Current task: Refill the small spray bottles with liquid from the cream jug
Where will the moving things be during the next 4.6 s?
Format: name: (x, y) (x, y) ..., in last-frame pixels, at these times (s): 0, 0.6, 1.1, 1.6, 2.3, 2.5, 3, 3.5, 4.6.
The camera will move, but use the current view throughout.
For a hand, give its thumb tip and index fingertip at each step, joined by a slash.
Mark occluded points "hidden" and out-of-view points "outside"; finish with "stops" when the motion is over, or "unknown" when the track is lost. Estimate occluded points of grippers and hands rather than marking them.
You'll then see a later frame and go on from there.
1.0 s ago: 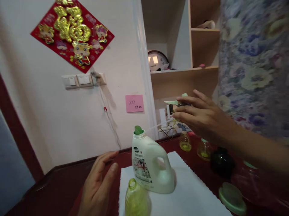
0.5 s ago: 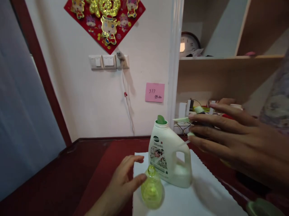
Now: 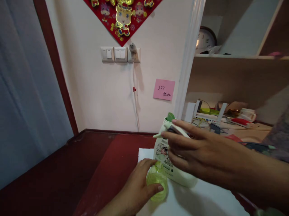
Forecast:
grey and pale green trigger spray head: (171, 132) (156, 158) (162, 167) (161, 163) (157, 157) (158, 156) (157, 155) (157, 152) (160, 153)
left hand: (162, 187)/(159, 164) (161, 184)/(158, 164) (163, 184)/(159, 163) (162, 185)/(158, 164) (158, 182)/(152, 164) (155, 182)/(150, 164) (155, 180)/(150, 164) stops
right hand: (182, 157)/(170, 165) (169, 175)/(156, 174) (163, 170)/(162, 154) (161, 166)/(164, 156) (160, 166)/(164, 159) (161, 166)/(163, 156) (161, 165)/(160, 155) (162, 162)/(164, 161) (163, 163)/(167, 162)

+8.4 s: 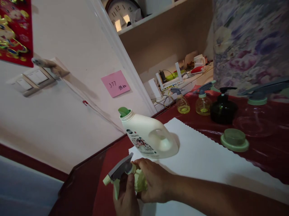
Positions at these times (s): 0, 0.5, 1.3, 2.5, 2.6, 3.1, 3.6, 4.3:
yellow-green translucent spray bottle body: (141, 181) (141, 180) (141, 187) (140, 191) (137, 194) (141, 191) (145, 187) (144, 187)
grey and pale green trigger spray head: (121, 169) (120, 168) (124, 169) (124, 171) (123, 171) (122, 164) (127, 160) (128, 160)
left hand: (131, 171)/(128, 166) (132, 170)/(131, 167) (138, 178)/(135, 166) (136, 185)/(134, 168) (128, 191)/(124, 170) (128, 179)/(126, 162) stops
right hand: (139, 201)/(132, 165) (143, 201)/(130, 162) (130, 176)/(133, 170) (133, 178)/(138, 173) (131, 178)/(137, 173) (130, 181)/(127, 177) (136, 175)/(137, 169) (137, 177)/(138, 172)

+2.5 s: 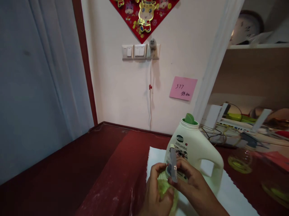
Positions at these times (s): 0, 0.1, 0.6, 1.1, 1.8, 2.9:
yellow-green translucent spray bottle body: (166, 192) (167, 193) (175, 196) (171, 193) (172, 193) (161, 182)
grey and pale green trigger spray head: (173, 164) (173, 164) (180, 159) (180, 158) (182, 160) (166, 158)
left hand: (170, 184)/(166, 166) (164, 183)/(161, 160) (168, 173)/(176, 158) (173, 171)/(177, 156) (172, 172)/(178, 158) (147, 147)/(150, 144)
right hand: (169, 176)/(174, 176) (169, 175)/(174, 175) (169, 176)/(169, 171) (167, 174)/(173, 171) (167, 177)/(175, 176) (158, 189)/(163, 162)

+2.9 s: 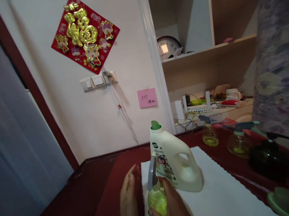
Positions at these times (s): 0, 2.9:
yellow-green translucent spray bottle body: (158, 201) (225, 151)
grey and pale green trigger spray head: (152, 172) (224, 128)
left hand: (131, 171)/(136, 166) (159, 202)/(159, 187)
right hand: (156, 211)/(153, 178) (225, 150)/(226, 141)

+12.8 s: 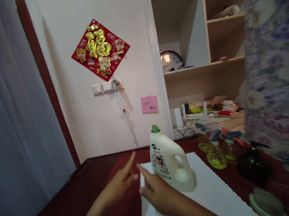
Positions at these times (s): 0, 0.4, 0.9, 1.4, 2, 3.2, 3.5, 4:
cream jug with green spout: (170, 161) (170, 161) (169, 153) (167, 154) (169, 157) (166, 163) (164, 169) (169, 171)
left hand: (137, 173)/(133, 153) (163, 192)/(164, 176) (191, 164)/(178, 153) (191, 153)/(186, 153) (178, 163)/(170, 157) (153, 154)/(158, 154) (150, 159)/(156, 159) (146, 164)/(156, 161)
right hand: (141, 191)/(136, 165) (197, 170)/(195, 165) (199, 174)/(196, 169) (197, 173)/(194, 169) (196, 181)/(190, 173) (190, 192)/(184, 165) (189, 195)/(182, 168) (188, 197)/(185, 173)

